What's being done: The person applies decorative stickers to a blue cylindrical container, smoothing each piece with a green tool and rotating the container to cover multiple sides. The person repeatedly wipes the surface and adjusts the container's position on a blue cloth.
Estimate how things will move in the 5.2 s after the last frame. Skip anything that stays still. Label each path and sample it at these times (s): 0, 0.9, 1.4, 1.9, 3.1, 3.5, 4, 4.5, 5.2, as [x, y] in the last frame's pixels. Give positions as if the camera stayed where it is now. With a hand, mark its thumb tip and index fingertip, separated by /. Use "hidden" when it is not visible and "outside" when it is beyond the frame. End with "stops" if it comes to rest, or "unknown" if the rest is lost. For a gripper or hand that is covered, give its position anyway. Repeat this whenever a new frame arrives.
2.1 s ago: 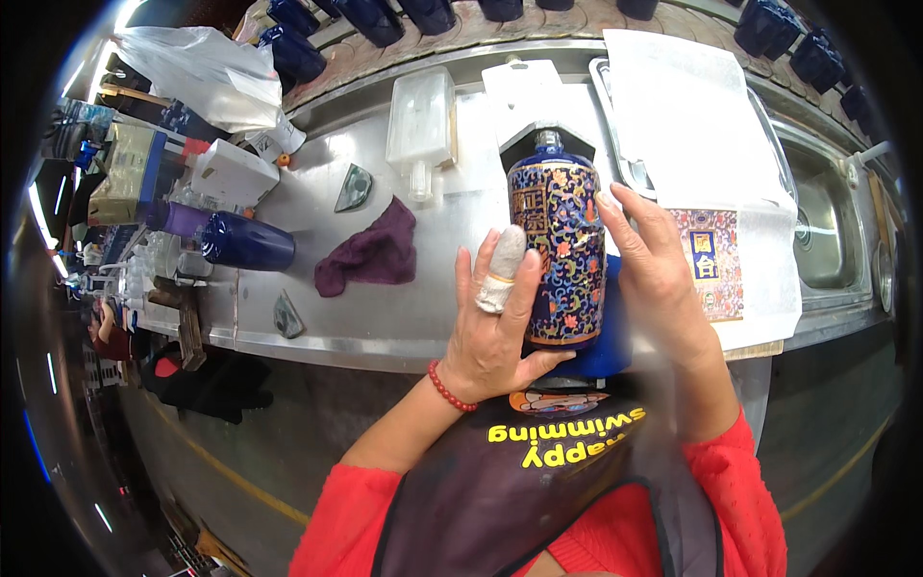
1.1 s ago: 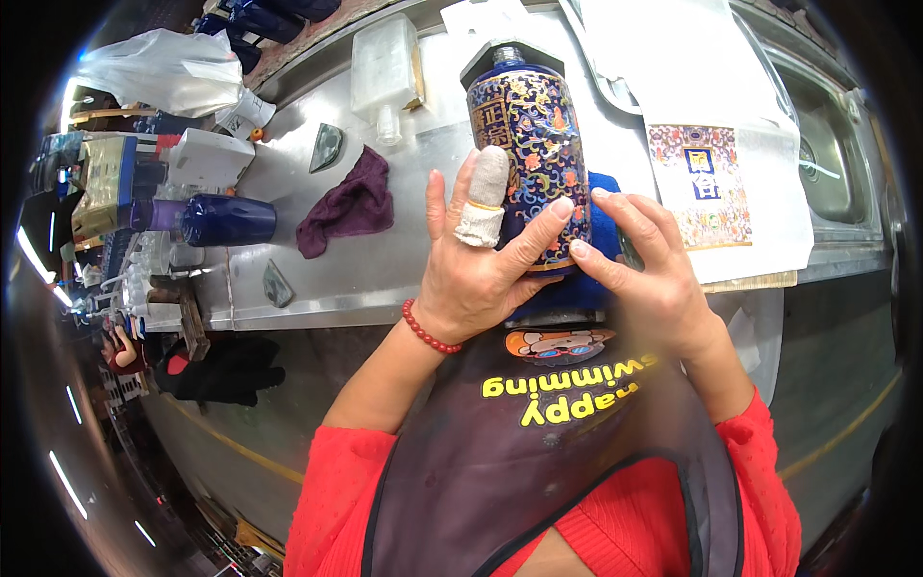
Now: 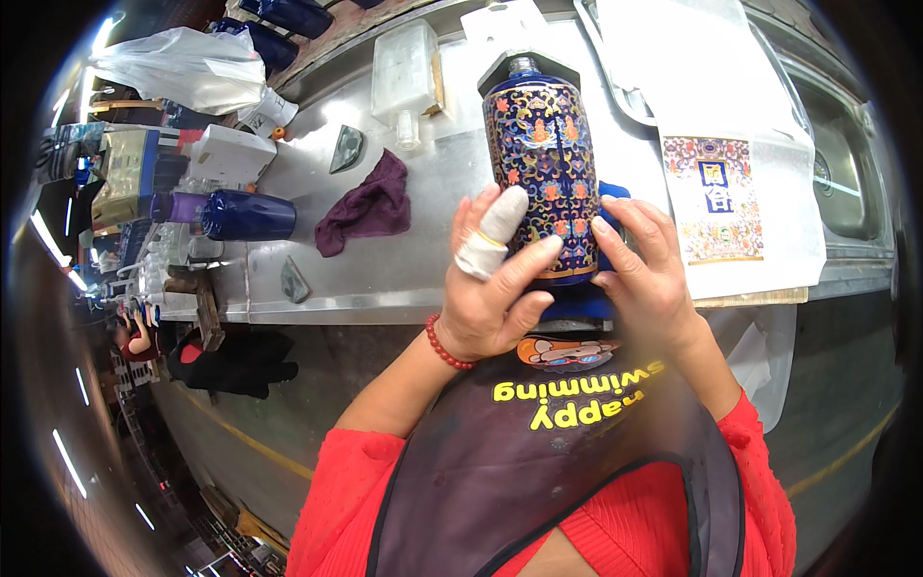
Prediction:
flat green scraper: hidden hidden [606, 210] hidden [627, 246] [628, 237] [629, 210] [641, 203] hidden
left hand: [536, 274]/[555, 234] [541, 260]/[562, 236] [525, 250]/[532, 227] [524, 246]/[534, 226] [546, 239]/[547, 224] [545, 239]/[549, 222] [545, 240]/[551, 222] [544, 259]/[568, 239] [544, 284]/[557, 267]
right hand: [600, 271]/[592, 223] [610, 267]/[605, 218] [613, 247]/[576, 218] [626, 234]/[604, 215] [622, 235]/[613, 207] [626, 233]/[608, 201] [634, 216]/[613, 183] [660, 209]/[632, 174] [658, 234]/[625, 204]

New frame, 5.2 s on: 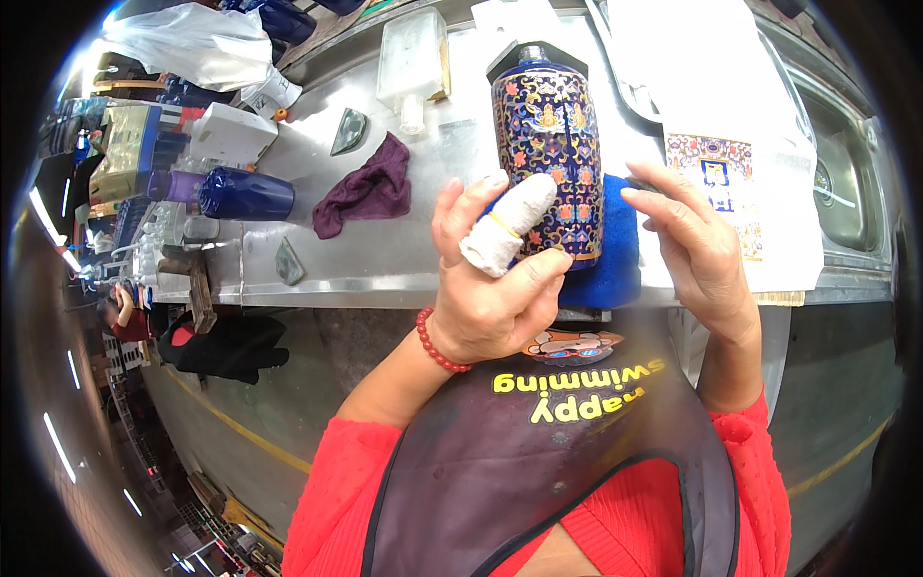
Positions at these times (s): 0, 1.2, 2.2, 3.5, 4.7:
left hand: [544, 271]/[558, 253] [550, 263]/[559, 238] [545, 262]/[563, 240] [546, 249]/[563, 244] [524, 247]/[569, 236]
right hand: [660, 228]/[629, 194] [632, 246]/[622, 213] [630, 248]/[619, 214] [638, 241]/[631, 210] [630, 244]/[619, 212]

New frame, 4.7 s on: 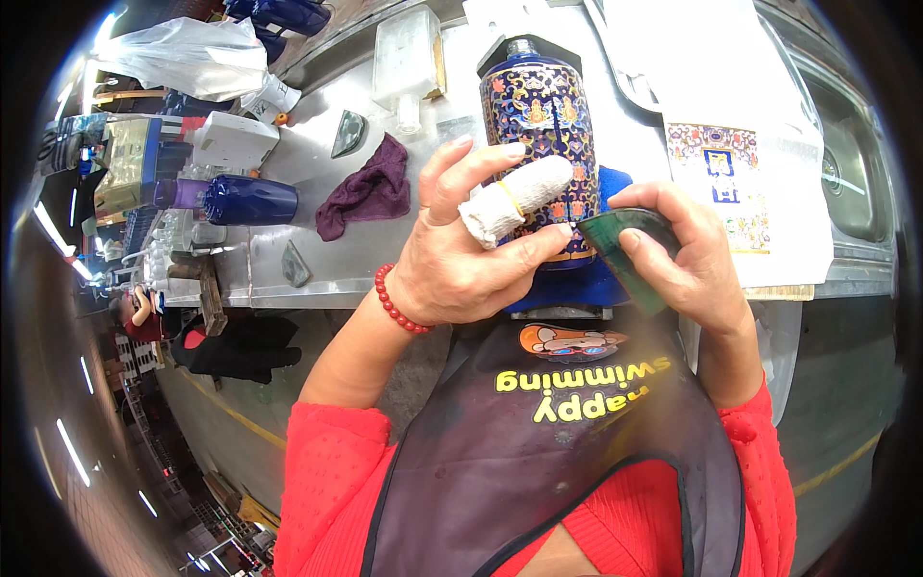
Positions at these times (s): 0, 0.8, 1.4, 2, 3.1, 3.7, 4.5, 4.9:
flat green scraper: [626, 248] [625, 248] [629, 249] [651, 213] hidden [648, 180] [531, 210] [530, 205]
right hand: [629, 240]/[617, 207] [627, 238]/[615, 205] [631, 239]/[618, 208] [656, 196]/[625, 165] [580, 182]/[576, 168] [635, 161]/[611, 109] [558, 265]/[527, 250] [556, 260]/[527, 246]

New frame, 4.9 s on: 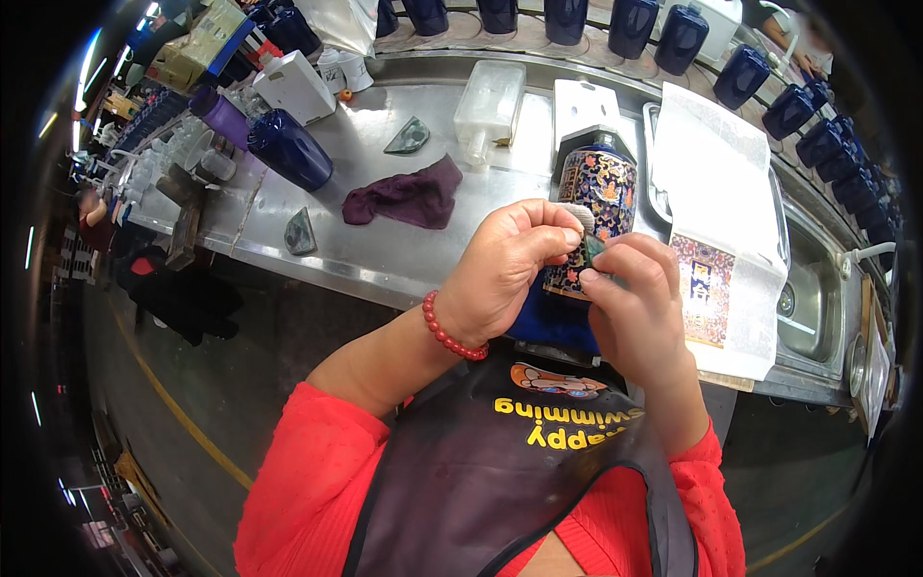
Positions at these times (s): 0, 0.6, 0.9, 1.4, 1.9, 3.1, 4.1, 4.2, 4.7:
left hand: [570, 233]/[578, 227] [570, 232]/[578, 226] [567, 236]/[575, 226] [566, 234]/[574, 224] [573, 249]/[586, 239] [572, 252]/[586, 238] [490, 226]/[496, 206] [491, 228]/[498, 208] [504, 233]/[509, 217]
right hand: [592, 297]/[587, 276] [591, 299]/[586, 279] [590, 300]/[585, 280] [589, 300]/[584, 280] [610, 251]/[604, 227] [631, 255]/[635, 252] [766, 234]/[768, 231] stops

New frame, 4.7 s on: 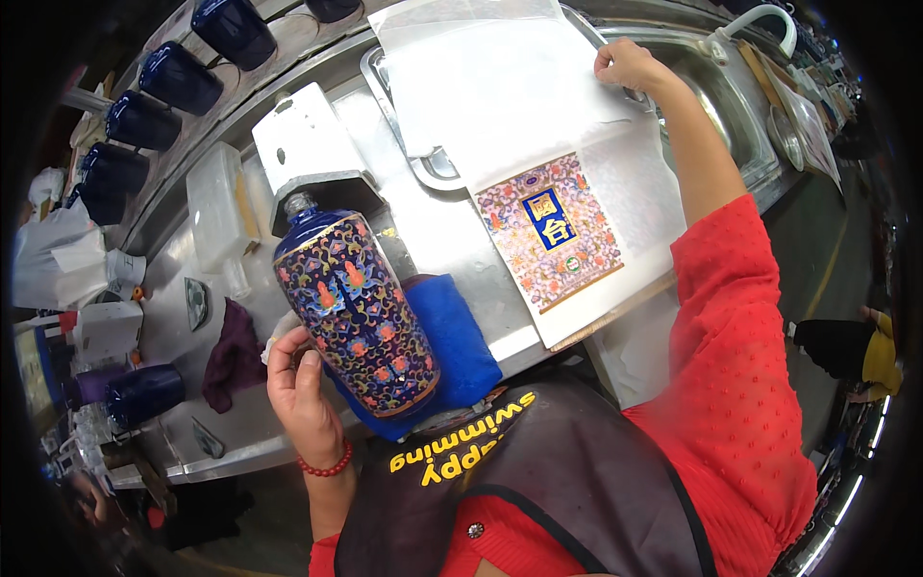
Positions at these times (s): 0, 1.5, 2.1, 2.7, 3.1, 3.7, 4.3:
left hand: [310, 353]/[304, 328] [313, 366]/[309, 342] [347, 406]/[302, 355] [354, 409]/[311, 365] [396, 401]/[358, 372] [395, 407]/[323, 339] [409, 364]/[322, 266]
right hand: [601, 79]/[601, 74] [677, 155]/[671, 141] [620, 159]/[612, 128] [484, 246]/[470, 208] [471, 269]/[457, 233] [467, 267]/[472, 245] [445, 257]/[378, 223]

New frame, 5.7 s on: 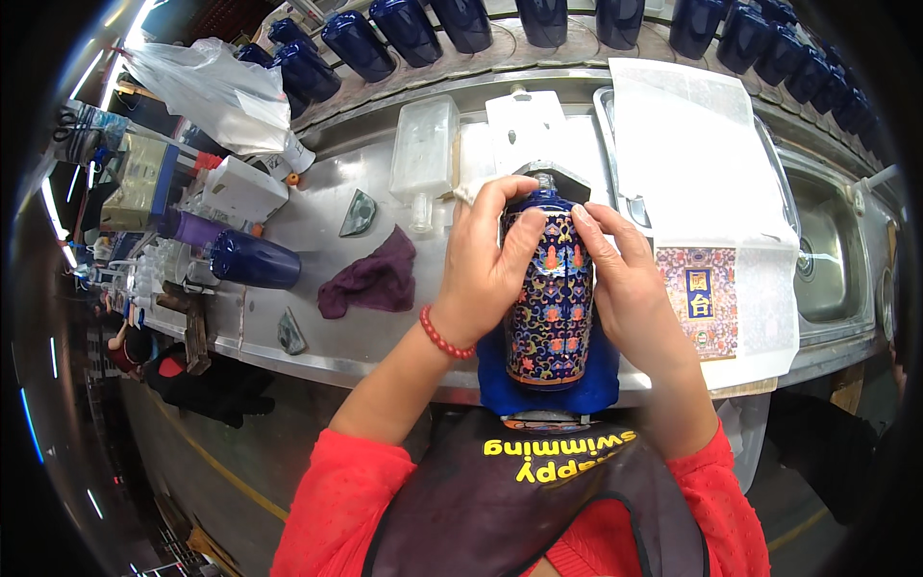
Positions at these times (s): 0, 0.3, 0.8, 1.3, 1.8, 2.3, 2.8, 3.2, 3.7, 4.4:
left hand: [543, 218]/[532, 190] [559, 285]/[534, 210] [563, 293]/[537, 213] [568, 326]/[537, 230] [581, 361]/[550, 248] [580, 375]/[550, 255] [556, 367]/[525, 262] [555, 373]/[522, 264] [549, 385]/[522, 276] [559, 398]/[548, 325]
right hand: [606, 273]/[574, 214] [609, 273]/[575, 213] [604, 274]/[571, 215] [612, 304]/[580, 243] [610, 330]/[579, 275] [605, 348]/[577, 299] [602, 364]/[570, 326] [602, 369]/[568, 338] stops

